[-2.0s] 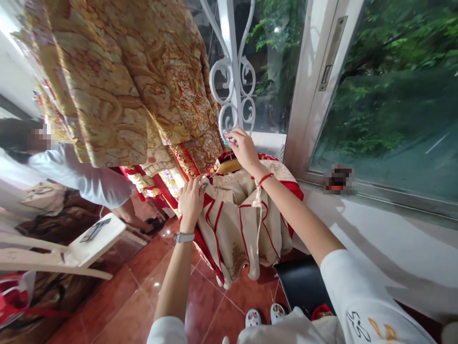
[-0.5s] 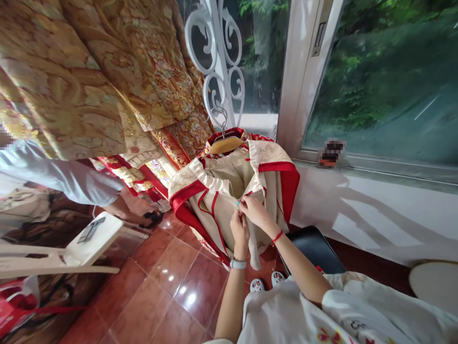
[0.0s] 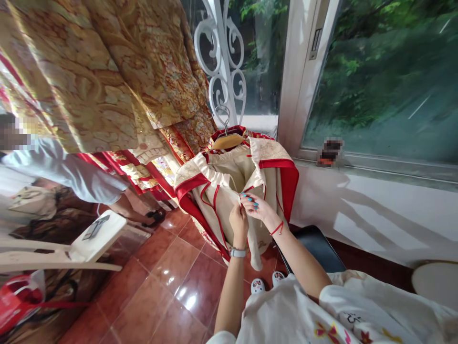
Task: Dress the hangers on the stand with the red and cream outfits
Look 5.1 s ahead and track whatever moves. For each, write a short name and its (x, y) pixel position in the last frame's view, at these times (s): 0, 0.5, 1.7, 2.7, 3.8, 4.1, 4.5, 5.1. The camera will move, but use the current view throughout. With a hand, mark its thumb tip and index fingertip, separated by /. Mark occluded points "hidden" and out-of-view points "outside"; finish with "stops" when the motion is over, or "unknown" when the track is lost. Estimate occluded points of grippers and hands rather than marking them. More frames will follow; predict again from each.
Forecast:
cream drawstring skirt with red trim: (225, 203) (232, 198) (236, 197) (235, 199) (238, 197) (239, 203) stops
left hand: (241, 207)/(244, 203) (237, 203)/(238, 203) (249, 212)/(251, 213) (254, 229)/(253, 241) (260, 234)/(253, 245) (221, 228)/(228, 227) (223, 207)/(222, 195) (223, 168)/(228, 165)
right hand: (240, 194)/(248, 197) (233, 171)/(240, 173) (244, 189)/(239, 198) (227, 177)/(227, 182) (232, 196)/(225, 188) (233, 194)/(229, 196) (237, 188)/(235, 190) (243, 183)/(237, 184)

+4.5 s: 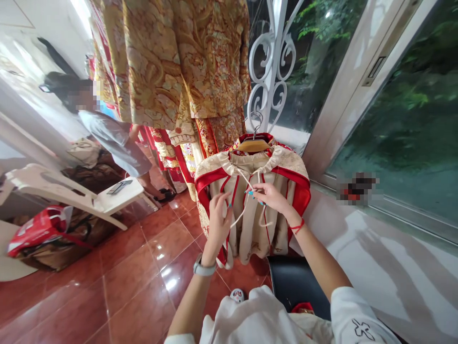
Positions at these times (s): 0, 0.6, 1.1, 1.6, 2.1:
left hand: (230, 206)/(233, 194) (241, 169)/(247, 168) (141, 205)/(131, 204) (214, 193)/(210, 181) (239, 176)/(236, 182)
right hand: (248, 192)/(245, 194) (255, 189)/(249, 189) (263, 184)/(258, 178) (265, 176)/(262, 172) (279, 177)/(270, 179)

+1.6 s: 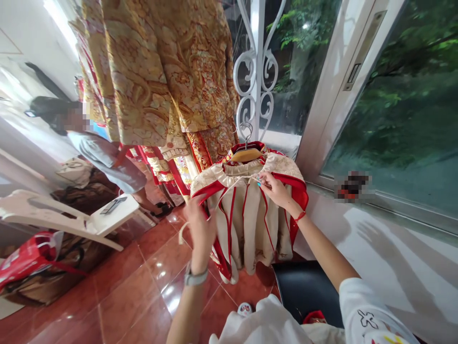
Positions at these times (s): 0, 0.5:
left hand: (210, 207)/(205, 195) (235, 187)/(232, 193)
right hand: (260, 185)/(257, 181) (275, 184)/(266, 187)

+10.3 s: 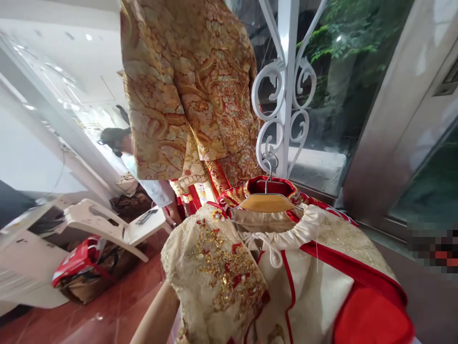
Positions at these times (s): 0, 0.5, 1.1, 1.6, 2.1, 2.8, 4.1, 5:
cream and red jacket with gold embroidery: hidden hidden (236, 254) (233, 256) (226, 245) (229, 237) (231, 236) (236, 237)

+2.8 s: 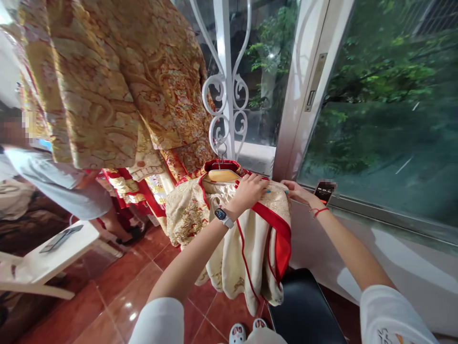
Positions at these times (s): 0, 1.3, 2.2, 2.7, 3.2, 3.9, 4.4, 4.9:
cream and red jacket with gold embroidery: (192, 210) (193, 209) (197, 207) (194, 203) (196, 206) (202, 210) (196, 213) (198, 213)
left hand: (266, 190)/(266, 185) (277, 192)/(261, 187) (285, 210)/(290, 199) (282, 226)/(285, 223) (280, 210)/(283, 211) (279, 200)/(283, 194) (252, 217)/(252, 208) (216, 230)/(213, 214)
right hand: (283, 193)/(282, 189) (303, 206)/(297, 199) (313, 204)/(306, 197) (310, 199)/(303, 193) (303, 205)/(295, 197) (305, 199)/(300, 189) (279, 224)/(279, 207) (257, 222)/(252, 203)

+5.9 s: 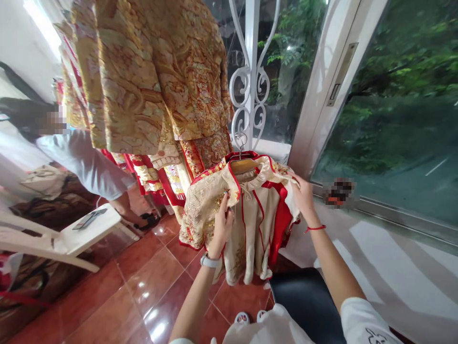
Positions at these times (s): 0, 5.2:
left hand: (231, 212)/(228, 194) (251, 269)/(248, 287)
right hand: (288, 185)/(282, 175) (252, 274)/(254, 281)

